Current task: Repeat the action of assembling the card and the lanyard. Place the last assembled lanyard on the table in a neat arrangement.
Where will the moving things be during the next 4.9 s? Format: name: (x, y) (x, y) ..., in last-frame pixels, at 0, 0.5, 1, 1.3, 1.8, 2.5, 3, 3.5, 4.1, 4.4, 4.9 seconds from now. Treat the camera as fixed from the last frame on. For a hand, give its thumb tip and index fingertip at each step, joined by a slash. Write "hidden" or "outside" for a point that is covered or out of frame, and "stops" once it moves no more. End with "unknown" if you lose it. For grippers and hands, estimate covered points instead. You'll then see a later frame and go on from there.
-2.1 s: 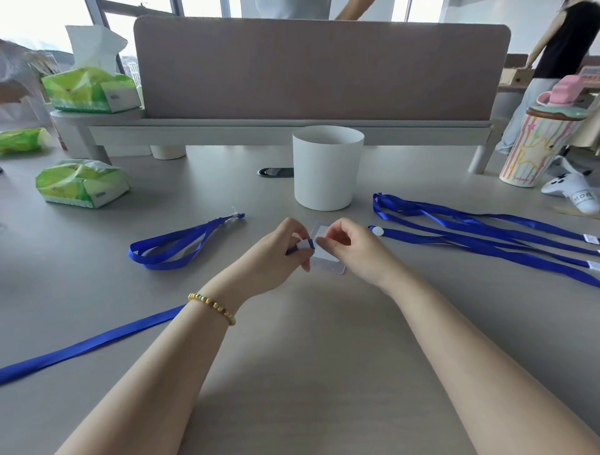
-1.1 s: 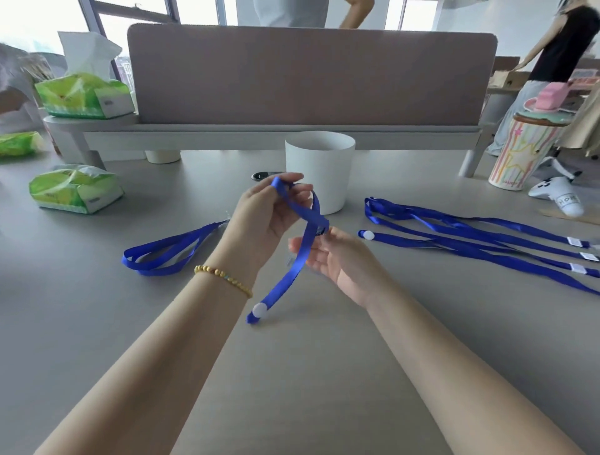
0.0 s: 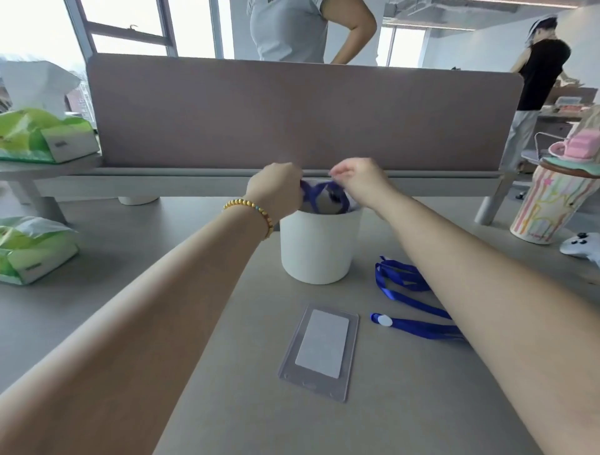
clear card holder with white card: (322, 349) (322, 349) (303, 346) (323, 335) (326, 335) (303, 369) (309, 358) (341, 325) (332, 331) stops
blue lanyard with black buckle: hidden hidden (86, 394) (125, 439) outside outside outside outside outside outside outside
left hand: (290, 185)/(292, 186) (274, 200)/(285, 201) (187, 347)/(179, 325) (223, 349)/(224, 347) (265, 358)/(243, 347) (260, 369)/(274, 368) (278, 344)/(279, 354) (246, 344)/(263, 359) (278, 350)/(288, 357) (275, 350)/(290, 362) (295, 347)/(290, 373)
right hand: (338, 176)/(327, 177) (340, 209)/(321, 213) (311, 353)/(303, 338) (309, 364)/(308, 350) (317, 362)/(312, 360) (334, 340)/(336, 319) (315, 350)/(314, 333) (367, 314)/(365, 300) (359, 309)/(355, 290) stops

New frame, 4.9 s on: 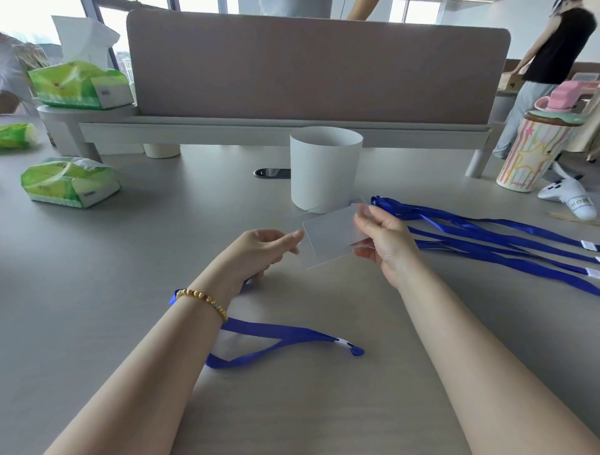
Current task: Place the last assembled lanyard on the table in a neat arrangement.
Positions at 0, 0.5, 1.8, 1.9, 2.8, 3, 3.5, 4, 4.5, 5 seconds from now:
clear card holder with white card: (331, 234) (332, 248) (357, 319) (358, 318) (358, 314) (358, 313) (359, 310) (365, 308) (361, 298) (347, 272)
blue lanyard with black buckle: (253, 330) (252, 331) (260, 333) (259, 338) (264, 344) (265, 345) (265, 346) (266, 349) (267, 353) (258, 355)
left hand: (304, 229)/(300, 253) (293, 243)/(294, 258) (315, 266)/(317, 273) (315, 266)/(317, 272) (307, 269)/(318, 277) (305, 266)/(317, 274) (308, 261)/(317, 269) (314, 257)/(323, 270) (308, 244)/(316, 256) (307, 239)/(309, 256)
right hand: (354, 213)/(352, 201) (357, 233)/(360, 223) (312, 271)/(314, 273) (312, 268)/(314, 273) (310, 270)/(310, 273) (312, 267)/(313, 270) (316, 262)/(314, 265) (322, 257)/(318, 264) (317, 246)/(319, 247) (342, 246)/(356, 258)

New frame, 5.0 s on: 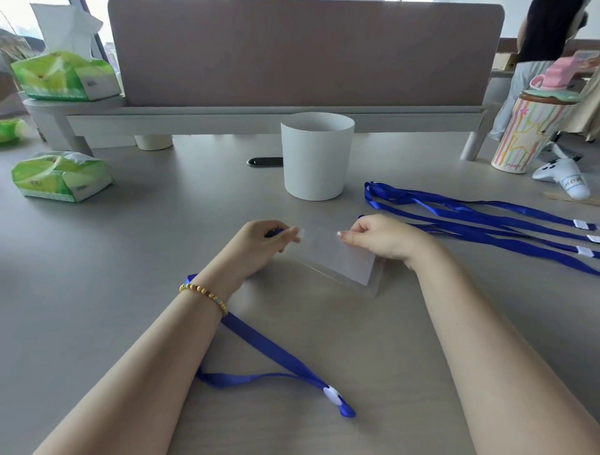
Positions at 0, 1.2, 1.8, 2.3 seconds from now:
clear card holder with white card: (339, 257) outside outside outside
blue lanyard with black buckle: (253, 340) (425, 318) (460, 245) (472, 259)
left hand: (299, 226)/(301, 243) (491, 264)/(491, 257) (434, 242)/(442, 226) (453, 237)/(452, 213)
right hand: (334, 232)/(348, 243) outside outside outside

